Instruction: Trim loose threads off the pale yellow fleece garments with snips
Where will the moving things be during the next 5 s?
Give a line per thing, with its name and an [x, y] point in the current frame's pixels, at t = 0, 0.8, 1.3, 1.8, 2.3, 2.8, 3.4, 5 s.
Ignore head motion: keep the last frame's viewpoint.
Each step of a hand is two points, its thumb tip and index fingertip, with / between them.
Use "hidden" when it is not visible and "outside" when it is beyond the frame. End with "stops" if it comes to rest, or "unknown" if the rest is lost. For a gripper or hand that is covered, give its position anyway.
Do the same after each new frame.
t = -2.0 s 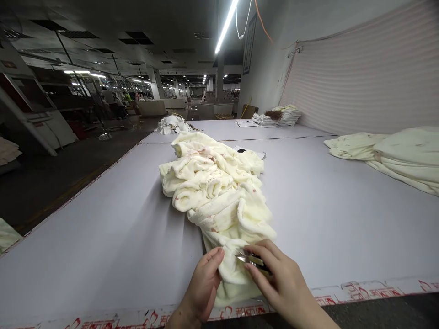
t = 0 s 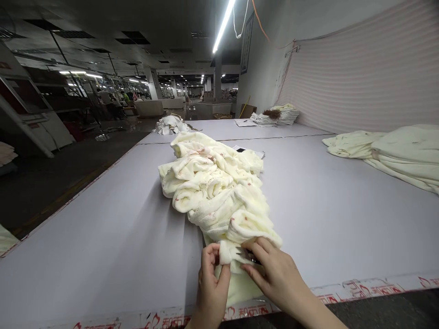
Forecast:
small dark thread snips: [250, 257] [251, 249] [227, 283] [229, 237] [239, 252] [249, 238] [248, 243] hidden
bunch of pale yellow fleece garments: [219, 207] [219, 208] [220, 198] [212, 191] [219, 205] [217, 203] [217, 205] [217, 184]
left hand: [228, 259]/[223, 247] [225, 245]/[234, 240] [240, 217]/[242, 211] [230, 254]/[222, 244] [222, 250]/[223, 246] [226, 249]/[227, 240] [219, 238]/[226, 231] unknown
right hand: [251, 259]/[243, 251] [244, 249]/[240, 244] [237, 285]/[231, 279] [229, 244]/[224, 234] [240, 255]/[235, 249] [251, 245]/[243, 240] [242, 242]/[239, 241] [247, 231]/[248, 233]

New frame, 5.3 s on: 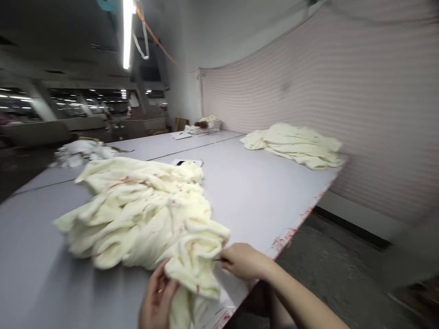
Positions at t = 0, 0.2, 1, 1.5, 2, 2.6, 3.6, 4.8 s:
small dark thread snips: [221, 260] [226, 275] [198, 283] [203, 285] [203, 277] [206, 273] [203, 269] [203, 269]
bunch of pale yellow fleece garments: [154, 228] [163, 239] [161, 242] [162, 241] [160, 243] [161, 242] [165, 234] [160, 238]
right hand: [224, 273]/[219, 288] [219, 285]/[210, 292] [197, 284]/[192, 287] [205, 285]/[196, 280] [201, 283]/[195, 277] [200, 279]/[195, 276] [197, 277]/[203, 283] [204, 272]/[203, 272]

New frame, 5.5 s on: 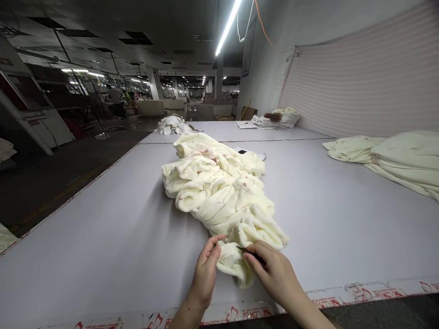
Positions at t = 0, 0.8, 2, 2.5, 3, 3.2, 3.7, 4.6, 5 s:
small dark thread snips: [251, 253] [280, 242] [242, 203] [227, 232] [233, 233] [234, 228] [234, 231] [235, 226] [235, 232]
left hand: [220, 244]/[223, 235] [231, 198]/[230, 191] [213, 236]/[215, 240] [215, 234]/[217, 234] [215, 234]/[214, 228] [215, 234]/[219, 229] [209, 230]/[218, 222] [212, 235]/[215, 229] [220, 239]/[219, 231]
right hand: [249, 254]/[247, 258] [269, 243]/[269, 242] [237, 203]/[238, 211] [224, 232]/[221, 231] [227, 236]/[226, 232] [234, 231]/[229, 227] [230, 235]/[229, 230] [230, 227]/[226, 225] [233, 236]/[227, 230]

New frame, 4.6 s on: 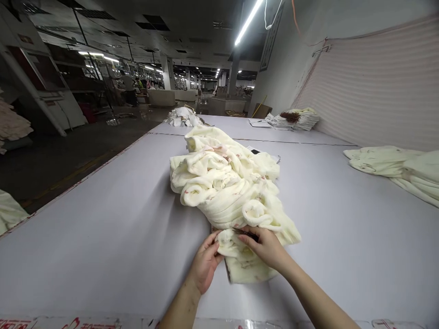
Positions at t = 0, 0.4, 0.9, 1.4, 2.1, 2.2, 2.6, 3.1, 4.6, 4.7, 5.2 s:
small dark thread snips: [246, 233] [245, 239] [246, 248] [244, 242] [254, 238] [262, 238] [259, 233] [263, 230] [246, 242] [247, 241] [268, 258]
left hand: [219, 240]/[222, 233] [228, 244]/[226, 235] [220, 233]/[227, 235] [221, 231]/[228, 231] [222, 225]/[230, 227] [222, 223]/[230, 225] [240, 231]/[236, 223] [232, 221]/[231, 214] [225, 232]/[226, 228] [225, 231]/[227, 229] [226, 232]/[222, 225]
right hand: [241, 234]/[235, 230] [243, 243]/[236, 235] [246, 249]/[243, 243] [241, 245]/[238, 245] [246, 238]/[242, 237] [252, 237]/[247, 241] [252, 231]/[254, 249] [252, 231]/[252, 227] [245, 245]/[242, 237] [244, 244]/[241, 237] [262, 263]/[257, 257]

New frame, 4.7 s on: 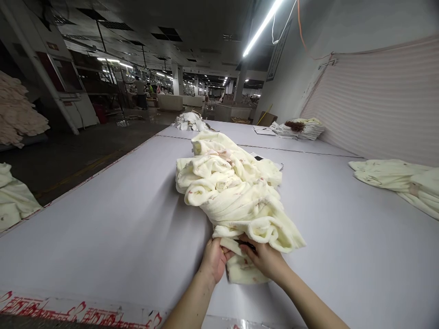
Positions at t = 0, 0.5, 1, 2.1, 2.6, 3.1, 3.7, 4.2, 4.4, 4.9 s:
small dark thread snips: [246, 244] [266, 260] [286, 249] [272, 222] [274, 259] [253, 281] [247, 247] [245, 247] [245, 245] [248, 226]
left hand: [226, 232]/[227, 230] [227, 232]/[223, 226] [247, 230]/[245, 220] [239, 217]/[242, 213] [232, 225]/[236, 215] [245, 221]/[246, 209] [244, 259]/[239, 250] [229, 254]/[230, 256] [230, 255]/[231, 256] [229, 234]/[230, 233]
right hand: [244, 246]/[241, 239] [260, 264]/[255, 258] [281, 246]/[272, 242] [265, 222]/[257, 217] [266, 253]/[258, 249] [252, 284]/[240, 272] [246, 250]/[241, 251] [243, 250]/[239, 248] [244, 245]/[242, 250] [250, 230]/[245, 226]

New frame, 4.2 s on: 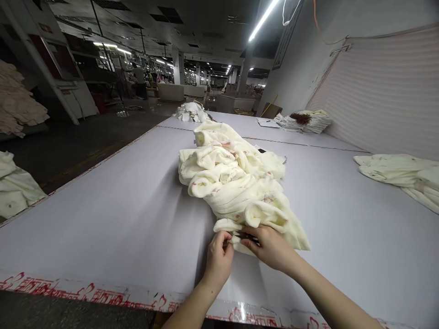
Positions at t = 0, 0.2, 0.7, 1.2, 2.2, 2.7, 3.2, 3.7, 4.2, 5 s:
small dark thread snips: [247, 237] [247, 235] [250, 216] [252, 231] [252, 233] [303, 235] [282, 210] [228, 223] [223, 241] [304, 212]
bunch of pale yellow fleece garments: [237, 192] [236, 192] [234, 188] [236, 189] [235, 188] [234, 194] [239, 195] [243, 207] [241, 212] [239, 206]
left hand: [231, 243]/[232, 244] [232, 243]/[233, 244] [232, 224]/[233, 223] [233, 222]/[234, 223] [236, 224]/[239, 222] [213, 229]/[215, 230] [229, 219]/[227, 217] [215, 225]/[216, 225] [211, 226]/[209, 228] [269, 215]/[260, 214]
right hand: [245, 239]/[240, 238] [246, 234]/[244, 239] [252, 220]/[247, 216] [249, 234]/[243, 226] [251, 234]/[248, 230] [290, 230]/[285, 232] [280, 207]/[270, 206] [226, 230]/[226, 231] [224, 245]/[219, 240] [298, 211]/[291, 207]

